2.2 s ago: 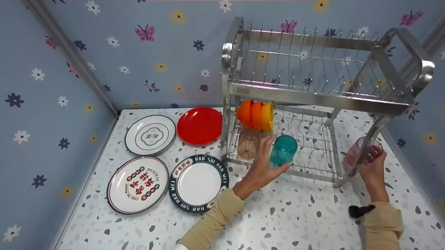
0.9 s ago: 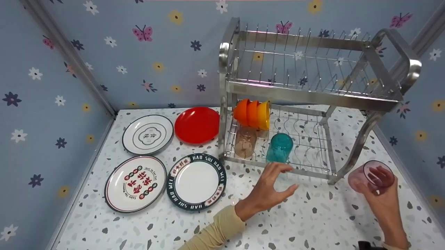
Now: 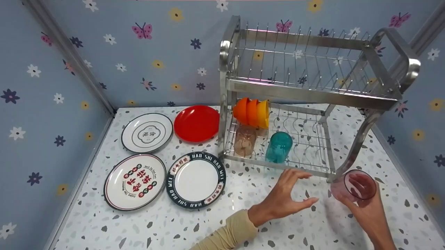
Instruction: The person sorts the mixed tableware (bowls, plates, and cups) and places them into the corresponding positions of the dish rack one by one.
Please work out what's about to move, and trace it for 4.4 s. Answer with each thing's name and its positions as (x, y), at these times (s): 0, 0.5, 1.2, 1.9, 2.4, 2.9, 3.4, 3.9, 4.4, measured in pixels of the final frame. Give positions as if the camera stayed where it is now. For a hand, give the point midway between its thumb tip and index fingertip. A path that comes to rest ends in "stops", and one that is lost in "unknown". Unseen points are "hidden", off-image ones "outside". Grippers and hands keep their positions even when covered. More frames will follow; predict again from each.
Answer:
pink translucent cup: (353, 187) (340, 191) (328, 191) (320, 192) (321, 188) (319, 186) (315, 179) (318, 173) (318, 167)
left hand: (309, 183) (315, 186) (319, 191) (318, 187) (314, 185) (314, 181) (317, 175) (319, 167) (318, 162)
right hand: (341, 180) (329, 185) (314, 184) (321, 179) (329, 178) (326, 181) (319, 180) (329, 172) (345, 154)

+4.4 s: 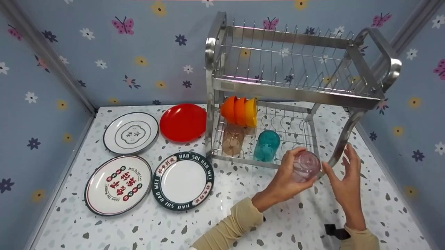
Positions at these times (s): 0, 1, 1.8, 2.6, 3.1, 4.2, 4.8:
pink translucent cup: (305, 166) (304, 154) (303, 150) (304, 150) (305, 149) (304, 150) (302, 152)
left hand: (305, 161) (302, 148) (302, 144) (302, 146) (303, 144) (305, 144) (284, 154)

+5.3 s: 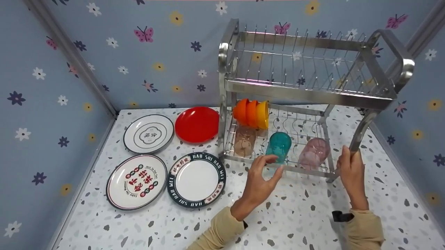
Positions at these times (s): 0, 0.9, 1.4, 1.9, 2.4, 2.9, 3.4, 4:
left hand: (275, 159) (224, 164) (203, 167) (184, 173) (175, 179) (169, 184) (166, 185) (160, 184)

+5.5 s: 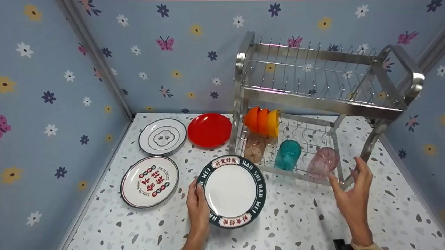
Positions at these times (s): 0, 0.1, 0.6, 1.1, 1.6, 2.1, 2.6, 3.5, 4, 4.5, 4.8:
white plate with dark green lettered rim: (231, 191) (234, 191) (247, 190) (258, 189) (266, 188) (269, 185) (272, 182) (278, 178) (279, 177) (283, 177) (285, 177)
left hand: (195, 176) (197, 175) (211, 169) (224, 164) (233, 159) (235, 152) (236, 146) (241, 142) (242, 142) (245, 141) (246, 137)
right hand: (337, 164) (332, 164) (305, 169) (283, 180) (274, 191) (282, 188) (283, 187) (288, 186) (292, 181) (295, 181) (294, 184)

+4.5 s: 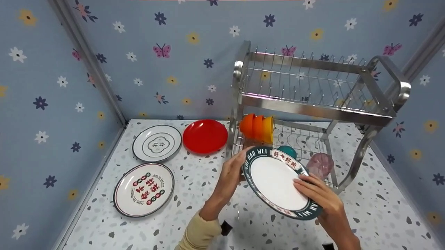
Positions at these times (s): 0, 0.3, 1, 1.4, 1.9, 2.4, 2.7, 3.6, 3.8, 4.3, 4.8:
white plate with dark green lettered rim: (281, 183) (283, 182) (295, 169) (310, 159) (330, 150) (365, 141) (387, 137) (409, 117) (414, 112) (412, 91) (401, 67)
left hand: (243, 147) (244, 144) (230, 134) (230, 130) (231, 127) (232, 132) stops
right hand: (293, 187) (293, 190) (300, 181) (310, 177) (326, 171) (356, 159) (373, 156) unknown

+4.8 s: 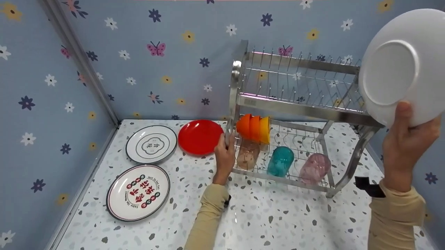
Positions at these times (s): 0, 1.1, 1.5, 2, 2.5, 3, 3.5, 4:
white plate with dark green lettered rim: (403, 69) (381, 65) (377, 64) (361, 66) (354, 66) stops
right hand: (403, 88) (376, 71) (373, 70) (357, 71) (352, 80) (381, 78) (386, 89) (370, 105)

